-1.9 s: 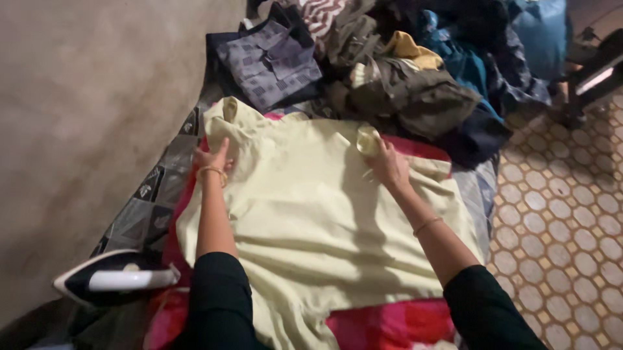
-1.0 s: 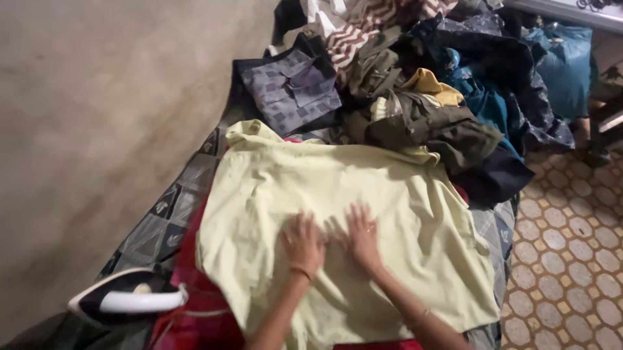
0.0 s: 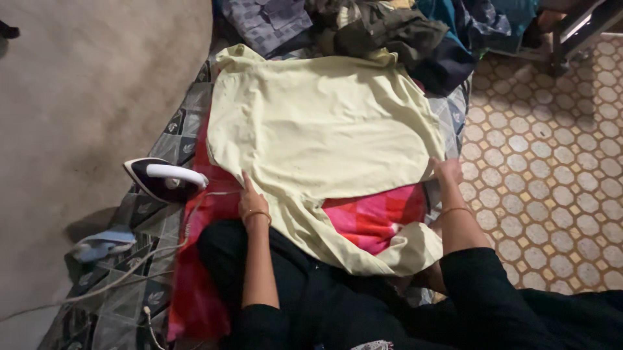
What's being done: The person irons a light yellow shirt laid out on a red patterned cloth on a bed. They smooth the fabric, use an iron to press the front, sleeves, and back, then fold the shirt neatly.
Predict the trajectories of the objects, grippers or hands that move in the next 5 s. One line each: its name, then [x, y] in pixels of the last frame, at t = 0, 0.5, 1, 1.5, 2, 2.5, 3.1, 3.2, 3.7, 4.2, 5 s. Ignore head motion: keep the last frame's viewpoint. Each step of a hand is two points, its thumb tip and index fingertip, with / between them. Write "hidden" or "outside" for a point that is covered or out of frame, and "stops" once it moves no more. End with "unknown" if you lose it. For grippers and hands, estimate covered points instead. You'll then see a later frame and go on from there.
light yellow shirt: [319, 136] [322, 135] [316, 129] [314, 131] [323, 144] [323, 144] [323, 144] [323, 144] [302, 125] [307, 122] [308, 120]
black and white electric iron: [165, 179] [165, 179] [165, 179] [165, 179] [168, 178] [105, 159] [311, 157] [317, 159] [321, 172] [303, 174] [304, 178]
left hand: [260, 195]/[244, 173] [237, 195]/[234, 187] [299, 198]/[284, 178] [278, 170]/[254, 167] [193, 162]/[176, 169] [163, 160]/[134, 159] [313, 130]/[326, 140] [314, 134]/[334, 137] [240, 175]/[230, 173] [242, 190]/[235, 171] [236, 190]/[231, 171]
right hand: [430, 155]/[449, 160] [444, 150]/[458, 149] [292, 189]/[290, 168] [442, 146]/[458, 150] [426, 143]/[438, 138] [418, 133]/[425, 126] [330, 150]/[334, 129] [330, 153]/[332, 134] [315, 166]/[318, 157] [292, 174]/[302, 165] [296, 184]/[297, 171]

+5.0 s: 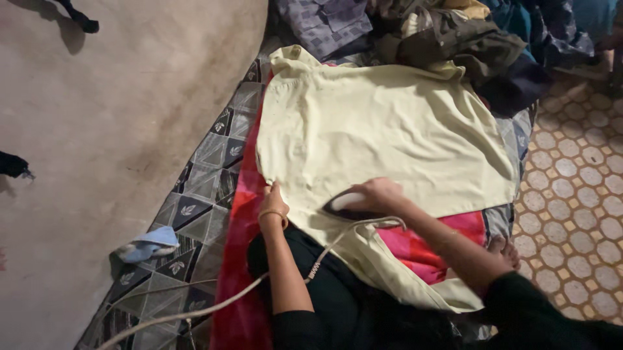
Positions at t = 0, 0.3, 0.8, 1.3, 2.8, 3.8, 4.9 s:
light yellow shirt: [375, 148] [375, 149] [371, 146] [374, 145] [374, 148] [374, 150] [363, 135]
black and white electric iron: [360, 205] [316, 208] [376, 188] [314, 185] [306, 195] [328, 135] [292, 104]
left hand: [279, 203]/[275, 183] [272, 190]/[270, 177] [274, 180]/[273, 178] [267, 176]/[261, 173] [260, 158]/[254, 160] [259, 146]/[249, 149] [255, 149]/[248, 147]
right hand: [349, 209]/[350, 194] [299, 217]/[305, 202] [366, 185]/[376, 174] [298, 188]/[308, 176] [291, 198]/[300, 184] [324, 131]/[326, 112] [288, 104]/[284, 88]

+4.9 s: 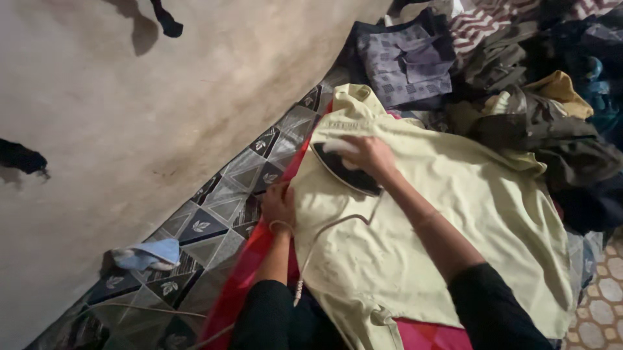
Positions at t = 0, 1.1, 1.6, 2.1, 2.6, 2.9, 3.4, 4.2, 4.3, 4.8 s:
light yellow shirt: [419, 231] [426, 232] [426, 232] [430, 241] [421, 249] [427, 250] stops
black and white electric iron: [348, 165] [349, 171] [371, 182] [405, 198] [453, 242] [463, 314] [498, 309] [557, 339] [562, 327] [581, 343]
left hand: [292, 189]/[286, 184] [292, 189]/[289, 189] [290, 188]/[288, 190] [289, 188]/[287, 190] [301, 194]/[287, 184] [338, 227]/[328, 202] [331, 232]/[322, 204] [355, 255]/[354, 227] [355, 254]/[354, 227] [356, 250]/[356, 223]
right hand: [342, 157]/[343, 139] [335, 156]/[340, 143] [361, 164]/[371, 151] [401, 176]/[412, 165] [448, 215]/[462, 207] [455, 284]/[471, 277] [488, 275]/[504, 270] [546, 304]/[564, 305] [554, 294]/[572, 296] [584, 314]/[598, 324]

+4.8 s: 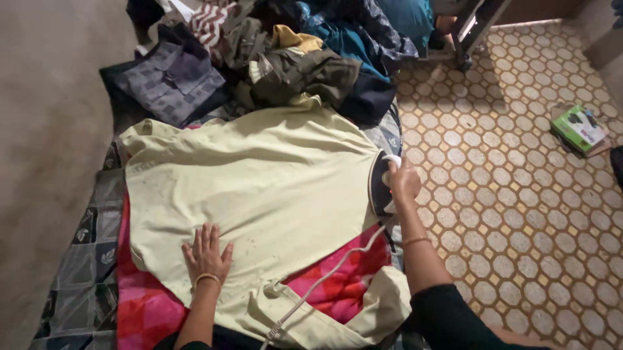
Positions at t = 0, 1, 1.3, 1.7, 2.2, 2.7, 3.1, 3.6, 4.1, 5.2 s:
light yellow shirt: [255, 199] [255, 199] [255, 199] [255, 199] [255, 199] [266, 216] [266, 205] [253, 177] [247, 173] [254, 195]
black and white electric iron: [386, 184] [231, 218] [103, 298] [89, 331] [81, 335] [65, 348] stops
left hand: [231, 245]/[214, 225] [255, 233]/[241, 222] [166, 275]/[124, 275] [134, 299]/[101, 310] [146, 301]/[128, 311] [297, 334]/[294, 319] [287, 301]/[289, 288] [163, 186]/[146, 177] [194, 266]/[173, 267] [186, 253]/[187, 253]
right hand: [390, 163]/[402, 162] [256, 232]/[269, 200] [191, 293]/[171, 260] [292, 214]/[289, 189] [332, 202]/[331, 189] [395, 206]/[393, 199] [395, 199]/[394, 194] [349, 126]/[349, 117] [365, 144]/[372, 137] [365, 170]/[364, 157]

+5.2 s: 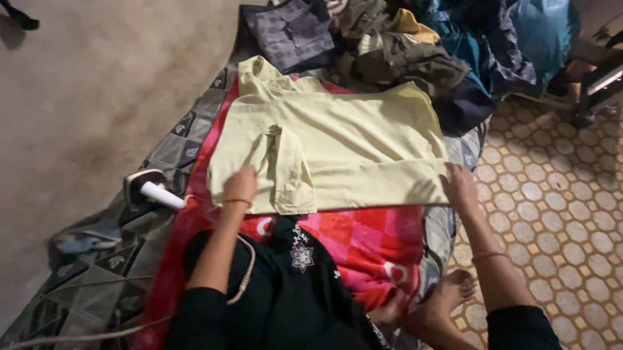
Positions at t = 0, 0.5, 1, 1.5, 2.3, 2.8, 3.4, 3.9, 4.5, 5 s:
light yellow shirt: [329, 153] [325, 149] [315, 165] [316, 194] [333, 183] [339, 167] [327, 154] [326, 161] [318, 159] [322, 159]
left hand: [252, 177]/[252, 178] [273, 185]/[265, 176] [254, 177]/[250, 176] [258, 138]/[213, 113] [285, 142]/[259, 139] [286, 158]/[278, 158] [294, 203]/[295, 199] [284, 178]/[278, 176] [240, 131]/[227, 125] [238, 130]/[233, 128]
right hand: [436, 176]/[441, 164] [304, 211]/[297, 197] [312, 96]/[314, 95] [274, 61]/[273, 51] [318, 22]/[319, 23] [332, 14]/[332, 13] [428, 182]/[427, 183] [439, 177]/[443, 174] [420, 125]/[432, 124] [432, 114]/[439, 120]

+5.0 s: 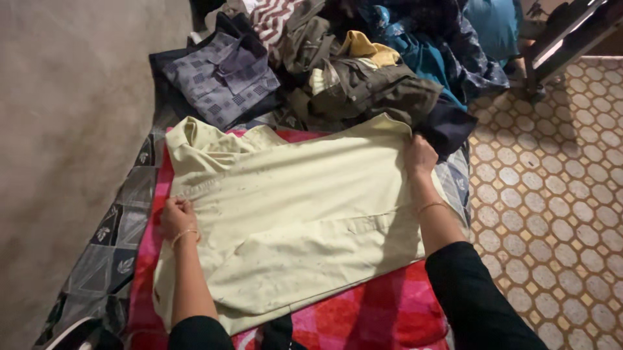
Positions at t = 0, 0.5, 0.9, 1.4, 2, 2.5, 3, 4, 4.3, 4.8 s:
light yellow shirt: [297, 216] [300, 218] [299, 230] [317, 231] [317, 231] [312, 229] [310, 217] [308, 225] stops
black and white electric iron: [73, 336] [73, 336] [73, 336] [76, 340] [259, 291] [238, 299] [244, 280] [301, 270] [314, 264] [344, 262]
left hand: [188, 203]/[181, 202] [277, 238]/[254, 222] [211, 256]/[167, 257] [105, 317]/[92, 333] [235, 234]/[255, 245] [203, 278]/[199, 278] [206, 282]/[207, 279] [257, 278]/[242, 254] stops
right hand: [406, 136]/[414, 141] [336, 229]/[343, 202] [429, 210]/[446, 197] [414, 230]/[422, 218] [258, 286]/[264, 260] [228, 303]/[227, 267] [237, 281]/[232, 255] [297, 266]/[297, 239] [310, 260]/[309, 233] [340, 259]/[341, 233]

